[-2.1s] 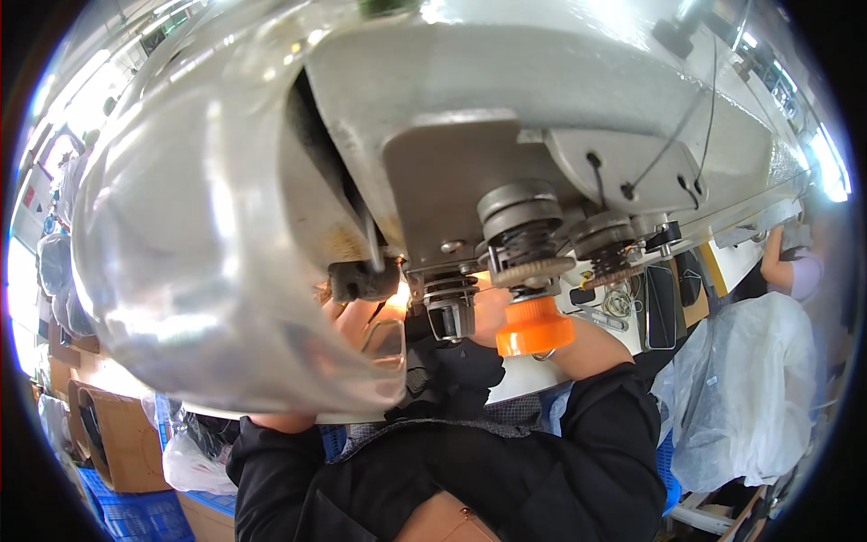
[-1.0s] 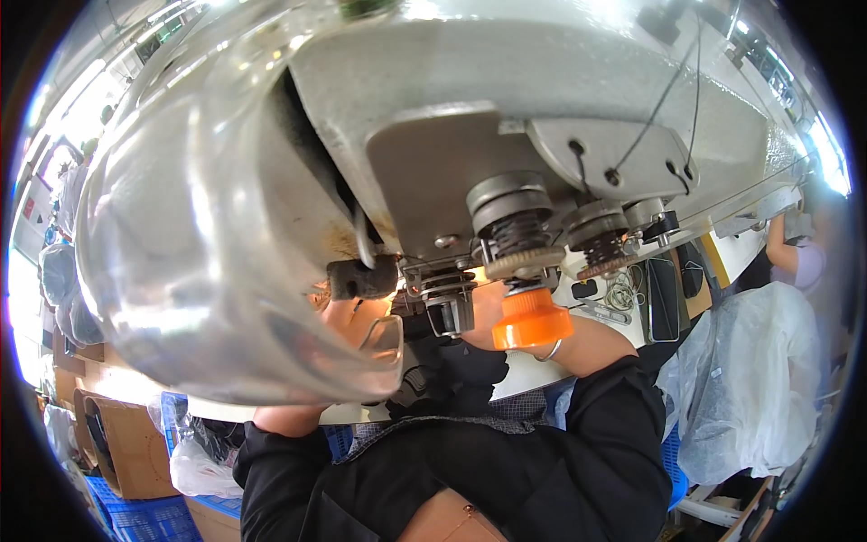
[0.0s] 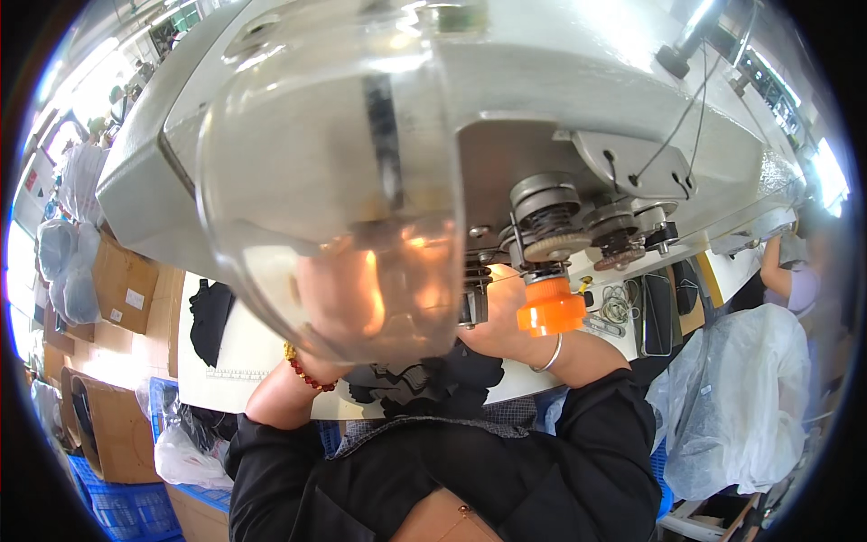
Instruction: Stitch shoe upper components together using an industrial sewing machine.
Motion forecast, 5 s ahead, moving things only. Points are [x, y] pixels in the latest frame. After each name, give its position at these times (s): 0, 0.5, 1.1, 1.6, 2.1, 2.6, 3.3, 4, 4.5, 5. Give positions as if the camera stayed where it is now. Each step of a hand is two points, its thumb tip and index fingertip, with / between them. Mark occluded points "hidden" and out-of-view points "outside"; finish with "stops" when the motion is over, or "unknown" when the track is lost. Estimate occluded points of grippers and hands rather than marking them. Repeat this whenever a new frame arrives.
black shoe upper panel: hidden hidden hidden hidden hidden [420, 324] [417, 331] [422, 334] [431, 350] [435, 348]
left hand: [383, 294]/[380, 284] [335, 226]/[339, 216] [213, 290]/[213, 286] [214, 320]/[191, 310] [220, 331]/[199, 311] [238, 312]/[214, 288] [366, 348]/[372, 337] [387, 315]/[395, 306] [370, 313]/[376, 292] [375, 313]/[379, 295]
right hand: [450, 311]/[433, 304] [536, 295]/[550, 290] [537, 340]/[542, 315] [536, 336]/[542, 312] [537, 337]/[543, 313] [534, 336]/[540, 314] [528, 333]/[541, 317] [461, 294]/[471, 294] [459, 301]/[484, 300] [464, 296]/[477, 291]

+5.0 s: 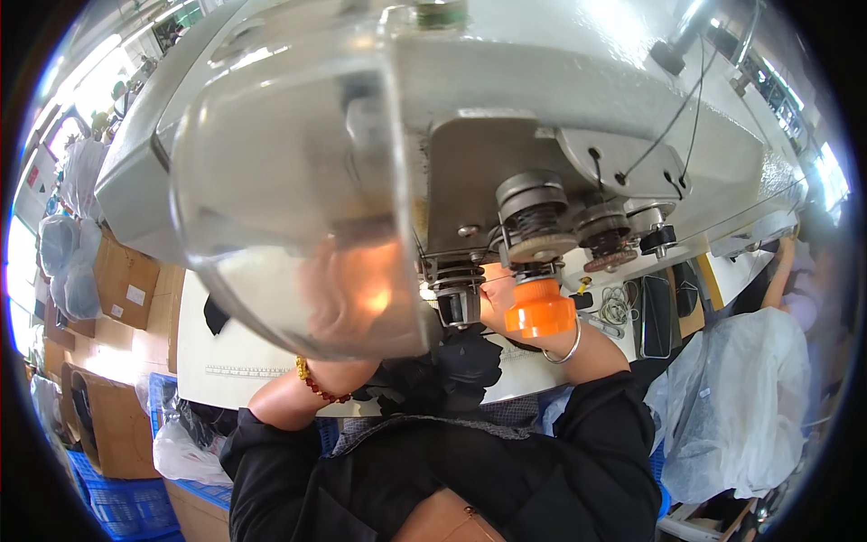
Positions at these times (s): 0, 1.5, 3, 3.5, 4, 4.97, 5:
black shoe upper panel: [433, 347] [437, 350] [427, 360] [425, 357] [410, 362] [423, 359] [422, 358]
left hand: [372, 311]/[377, 294] [393, 312]/[409, 301] [384, 323]/[389, 314] [382, 322]/[380, 294] [381, 311]/[385, 298] [376, 309]/[374, 296] [375, 310]/[373, 298]
right hand: [463, 295]/[476, 291] [463, 283]/[479, 285] [460, 322]/[454, 313] [435, 327]/[456, 322] [447, 325]/[452, 316] [435, 314]/[450, 304] [438, 309]/[461, 303]

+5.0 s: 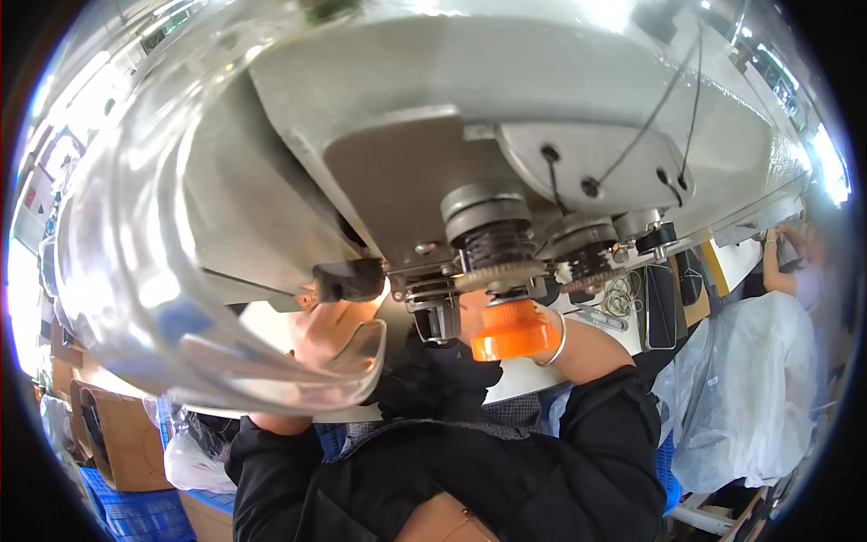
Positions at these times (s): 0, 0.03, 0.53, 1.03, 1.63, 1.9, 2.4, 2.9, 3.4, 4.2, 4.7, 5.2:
black shoe upper panel: [423, 360] [423, 360] [429, 357] [426, 356] [431, 354] hidden hidden hidden hidden [237, 286] [222, 307] [222, 307]
small rounded black shoe piece: hidden hidden hidden hidden hidden hidden hidden hidden [518, 313] [525, 315] [446, 301] hidden
left hand: [369, 315]/[366, 302] [368, 316]/[365, 304] [374, 332]/[378, 322] [372, 324]/[384, 313] [383, 315]/[385, 302] [375, 312]/[374, 305] [381, 302]/[369, 307] [317, 275]/[320, 259] [340, 187]/[339, 180] [229, 290]/[220, 278] [364, 352]/[364, 341] [361, 334]/[377, 323]
right hand: [429, 316]/[445, 306] [433, 310]/[455, 304] [446, 307]/[454, 303] [436, 312]/[422, 289] [430, 322]/[422, 299] [441, 322]/[423, 305] [438, 314]/[413, 303] [487, 290]/[498, 280] [525, 350]/[533, 325] [541, 318]/[541, 309] [462, 287]/[449, 273] [436, 303]/[446, 293]

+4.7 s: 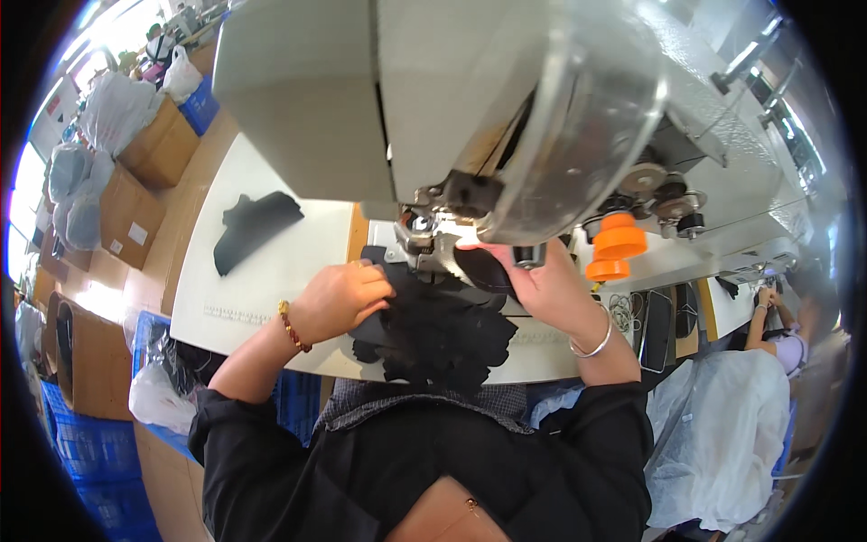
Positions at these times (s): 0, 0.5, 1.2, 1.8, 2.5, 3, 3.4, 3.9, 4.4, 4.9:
black shoe upper panel: [423, 301] [442, 302] [433, 310] [440, 318] [439, 316] [451, 324] [449, 323] [446, 327] [442, 333] [450, 329]
left hand: [384, 307]/[388, 296] [402, 280]/[425, 271] [411, 261]/[413, 262] [405, 277]/[416, 261] [407, 272]/[409, 255] [439, 275]/[454, 268] [427, 276]/[433, 263] [402, 270]/[413, 257] [422, 288]/[430, 277] [413, 273]/[419, 257]
right hand: [500, 260]/[492, 246] [474, 270]/[483, 264] [481, 270]/[501, 274] [488, 271]/[504, 271] [484, 272]/[505, 274] [494, 257]/[506, 262] [484, 272]/[502, 274] [473, 299]/[477, 282] [483, 294]/[486, 292] [460, 304]/[475, 298]

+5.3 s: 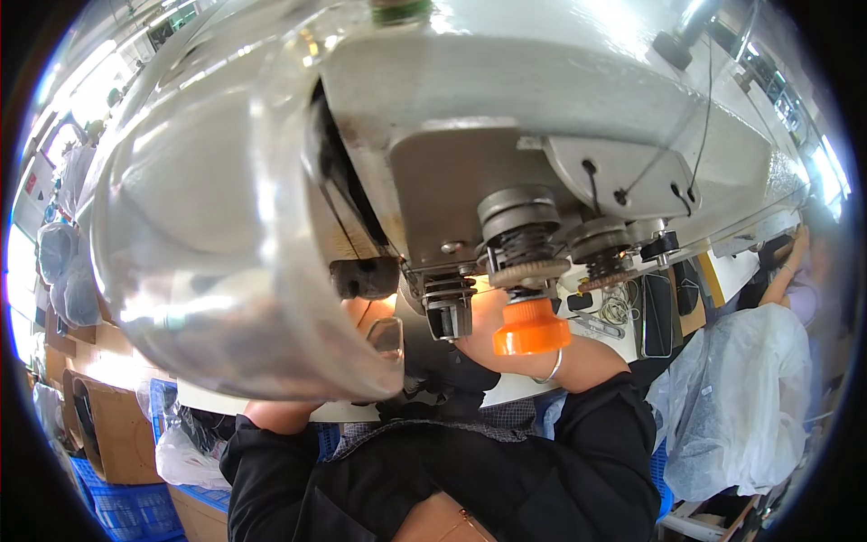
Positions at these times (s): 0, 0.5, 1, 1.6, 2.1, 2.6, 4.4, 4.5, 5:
left hand: [371, 323]/[377, 303] [370, 326]/[374, 318] [376, 318]/[382, 302] [371, 322]/[373, 312] [381, 341]/[389, 330] [386, 321]/[401, 308] [368, 300]/[361, 289] [359, 283]/[355, 272] [339, 196]/[338, 190]
right hand: [429, 341]/[436, 320] [444, 331]/[418, 323] [427, 337]/[417, 315] [445, 315]/[447, 306] [446, 319]/[443, 305] [432, 326]/[426, 302] [444, 319]/[436, 305] [473, 307]/[472, 297] [529, 331]/[531, 312]

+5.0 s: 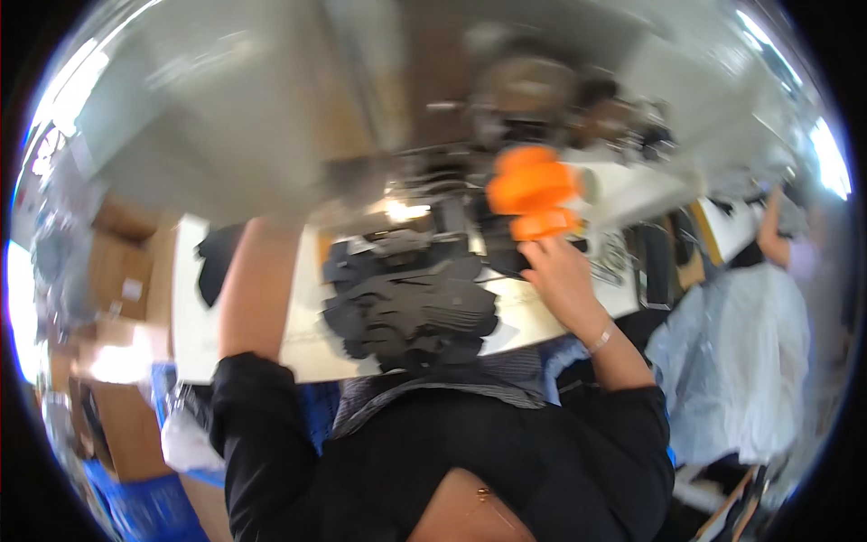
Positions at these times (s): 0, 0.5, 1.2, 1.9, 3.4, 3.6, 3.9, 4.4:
black shoe upper panel: hidden [226, 252] [211, 267] [211, 267] [211, 267] [211, 267] hidden hidden
black shoe upper panel: hidden [402, 266] [398, 263] [413, 284] [427, 287] [427, 289] [434, 295] [432, 299]
left hand: [338, 144]/[337, 139] [214, 260]/[209, 254] [342, 283]/[353, 269] [375, 260]/[384, 242] [374, 262]/[383, 244] [381, 262]/[391, 246] [393, 265]/[400, 254] [390, 256]/[395, 246]
right hand: [532, 279]/[533, 260] [536, 281]/[542, 257] [532, 234]/[528, 225] [450, 243]/[468, 242] [458, 240]/[477, 231] [461, 238]/[478, 233] [461, 229]/[471, 228] [456, 248]/[470, 241]

